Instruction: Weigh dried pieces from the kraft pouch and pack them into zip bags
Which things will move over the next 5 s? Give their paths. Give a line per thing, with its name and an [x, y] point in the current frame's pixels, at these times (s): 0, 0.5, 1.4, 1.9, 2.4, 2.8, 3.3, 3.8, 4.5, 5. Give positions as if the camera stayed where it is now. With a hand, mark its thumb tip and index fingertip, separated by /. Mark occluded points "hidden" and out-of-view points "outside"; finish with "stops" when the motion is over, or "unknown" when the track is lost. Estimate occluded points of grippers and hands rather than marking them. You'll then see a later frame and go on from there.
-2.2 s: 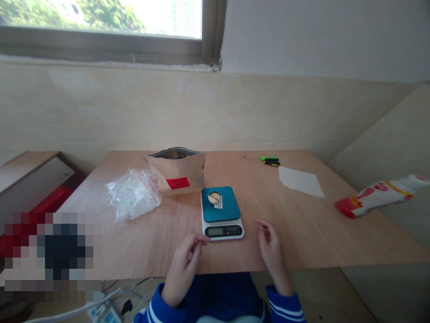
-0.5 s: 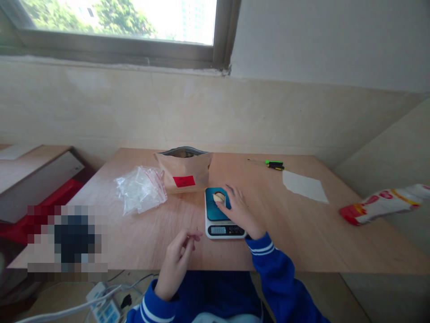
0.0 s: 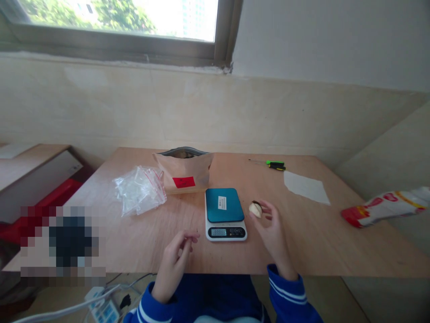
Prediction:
small round dried piece with dark rim: [255, 209] [259, 224] [258, 225] [257, 224] [254, 214] [256, 212] [256, 212] [254, 213] [223, 197] [223, 197]
left hand: [191, 241]/[198, 240] [193, 240]/[200, 241] [193, 241]/[200, 241] [194, 240]/[201, 241] [192, 239]/[200, 240] [193, 238]/[200, 239] [195, 238]/[202, 239] [193, 237]/[199, 239] [184, 236]/[191, 237] [183, 231]/[188, 231]
right hand: [250, 212]/[257, 201] [255, 226]/[259, 217] [253, 228]/[255, 220] [253, 226]/[256, 218] [251, 215]/[252, 207] [244, 232]/[241, 230] [256, 231]/[249, 219] [253, 219]/[249, 211] [225, 202]/[223, 188] [259, 224]/[258, 214]

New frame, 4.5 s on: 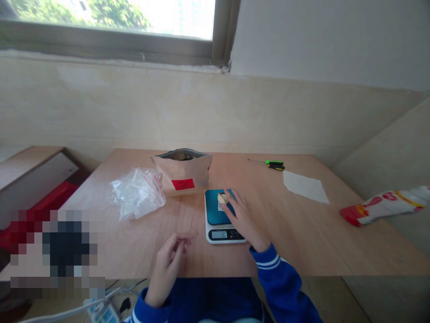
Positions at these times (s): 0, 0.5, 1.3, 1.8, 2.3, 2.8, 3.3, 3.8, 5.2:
kraft pouch with red label: [183, 172] [183, 172] [185, 173] [179, 189] [177, 189] [182, 189] [190, 186] [187, 190] [184, 190]
brown irregular dried piece: hidden hidden hidden hidden hidden [190, 191] [231, 213] [229, 219] [229, 219]
left hand: [184, 241]/[190, 240] [182, 235]/[188, 234] [174, 175]/[174, 156] [176, 208]/[179, 204] [182, 207]/[177, 199] [179, 203]/[168, 189] [178, 199]/[168, 185] [178, 203]/[183, 196] [181, 212]/[187, 208]
right hand: [224, 204]/[223, 189] [259, 225]/[258, 215] [210, 164]/[197, 160] [197, 187]/[179, 193] [182, 193]/[179, 195] [199, 195]/[194, 186] [236, 209]/[234, 205] [203, 184]/[190, 187] [184, 200]/[169, 198]

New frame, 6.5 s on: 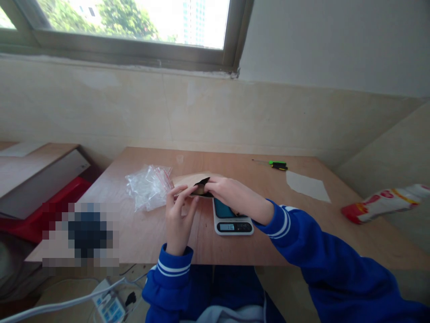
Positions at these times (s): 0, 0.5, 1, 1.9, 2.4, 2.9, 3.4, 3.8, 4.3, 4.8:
kraft pouch with red label: [194, 183] [195, 182] [202, 173] [204, 174] [205, 175] [204, 176] [205, 176] [206, 176] [203, 174] [196, 164]
pale lobed dried piece: hidden [201, 190] [233, 184] [211, 207] [203, 214] [221, 200] [224, 201] stops
left hand: [195, 199]/[195, 188] [195, 197]/[196, 186] [190, 181]/[188, 169] [187, 182]/[189, 171] [187, 182]/[190, 173] [186, 183]/[190, 176] [186, 184]/[190, 178] [187, 184]/[190, 178] [184, 172]/[184, 170] [179, 167]/[168, 151]
right hand: [208, 192]/[198, 195] [202, 190]/[196, 190] [239, 196]/[233, 177] [262, 208]/[253, 207] [202, 218]/[199, 212] [220, 206]/[220, 198] [265, 208]/[260, 205] [269, 228]/[264, 224] [267, 224]/[260, 219] [273, 232]/[267, 226]

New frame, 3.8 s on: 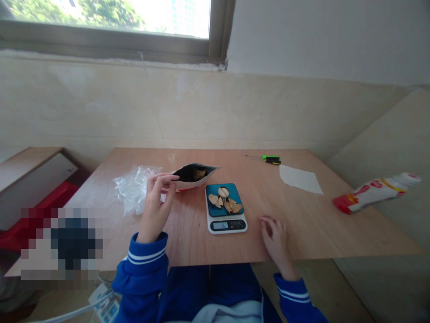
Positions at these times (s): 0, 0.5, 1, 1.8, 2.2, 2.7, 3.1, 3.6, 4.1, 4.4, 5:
kraft pouch with red label: [192, 176] [190, 174] [184, 164] stops
small round dried piece with dark rim: [223, 191] [223, 191] [223, 191] [223, 191] [223, 191] [223, 191] [223, 191] [223, 191] [223, 191] [222, 189] [187, 211]
pale lobed dried piece: [215, 200] [215, 200] [215, 200] [215, 200] [215, 200] [216, 200] [216, 200] [219, 186] [195, 227] stops
clear zip bag: hidden hidden hidden [146, 184] [168, 189] [203, 201] [184, 216] [191, 213] stops
left hand: [175, 185]/[178, 178] [172, 172]/[171, 171] [167, 167]/[154, 150] [148, 182]/[139, 185] [169, 196]/[170, 197] [181, 209]/[183, 209] [175, 204]/[175, 217] [182, 199]/[185, 201] [179, 200]/[182, 197] [178, 201]/[182, 197] [176, 199]/[180, 196]
right hand: [263, 223]/[258, 220] [260, 220]/[254, 216] [267, 227]/[261, 222] [256, 217]/[249, 210] [216, 206]/[211, 197] [226, 201]/[227, 201] [217, 206]/[217, 198] [218, 195]/[220, 187] [225, 190]/[225, 185] [220, 190]/[223, 186] [230, 207]/[228, 197]

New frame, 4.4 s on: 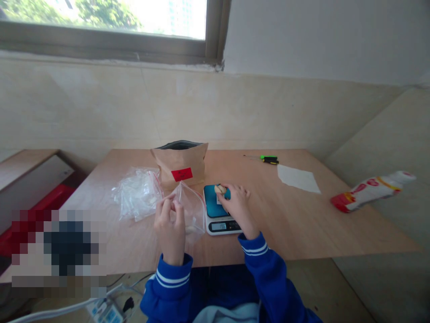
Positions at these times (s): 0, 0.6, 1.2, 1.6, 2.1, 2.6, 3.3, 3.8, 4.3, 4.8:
small round dried piece with dark rim: [220, 189] [184, 213] hidden hidden hidden hidden hidden hidden hidden hidden
brown irregular dried piece: [232, 207] [231, 207] [224, 187] [198, 221] [216, 214] [219, 218] [218, 213] [218, 212] [220, 221] hidden
pale lobed dried piece: [192, 229] [192, 229] [199, 230] [213, 224] [231, 215] [234, 225] [233, 216] [233, 215] [234, 224] hidden
clear zip bag: [190, 212] [190, 214] [196, 216] [196, 214] [214, 207] [216, 217] [216, 212] [216, 211] [219, 217] [219, 219]
left hand: [176, 203]/[179, 198] [173, 200]/[178, 197] [182, 201]/[186, 200] [178, 202]/[181, 197] [190, 200]/[187, 192] [189, 203]/[189, 208] [185, 198]/[187, 201] [187, 201]/[190, 203] [196, 205]/[196, 211] [209, 211]/[209, 212]
right hand: [219, 191]/[221, 187] [228, 207]/[226, 197] [220, 197]/[222, 182] [209, 228]/[217, 197] [238, 201]/[229, 197] [245, 204]/[236, 203] [245, 198]/[235, 200] [234, 205]/[231, 199] [236, 207]/[234, 210] [227, 212]/[224, 204]

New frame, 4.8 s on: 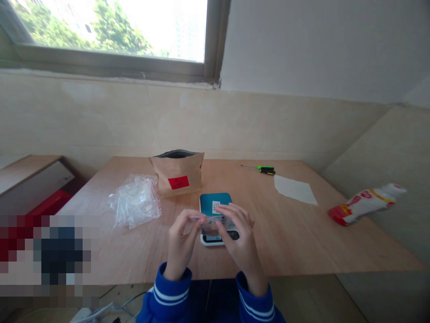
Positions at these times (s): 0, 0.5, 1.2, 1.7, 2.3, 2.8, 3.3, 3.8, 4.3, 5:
brown irregular dried piece: hidden hidden hidden hidden hidden [209, 241] [210, 241] [210, 243] [218, 227] hidden
clear zip bag: [212, 228] [214, 233] [214, 232] [214, 237] [209, 235] [205, 234] [203, 235] [206, 238] [212, 227] [259, 205]
left hand: [202, 219]/[202, 220] [209, 221]/[210, 222] [209, 223]/[210, 224] [210, 225]/[212, 227] [197, 223]/[202, 228] [187, 216]/[192, 220] [178, 213]/[181, 224] [176, 213]/[178, 222] [187, 210]/[191, 212] [151, 206]/[154, 206]
right hand: [219, 220]/[217, 212] [223, 220]/[219, 227] [222, 219]/[221, 228] [219, 226]/[218, 229] [215, 228]/[214, 233] [219, 225]/[211, 227] [223, 226]/[216, 230] [234, 225]/[224, 228] [228, 226]/[232, 212] [260, 200]/[259, 194]

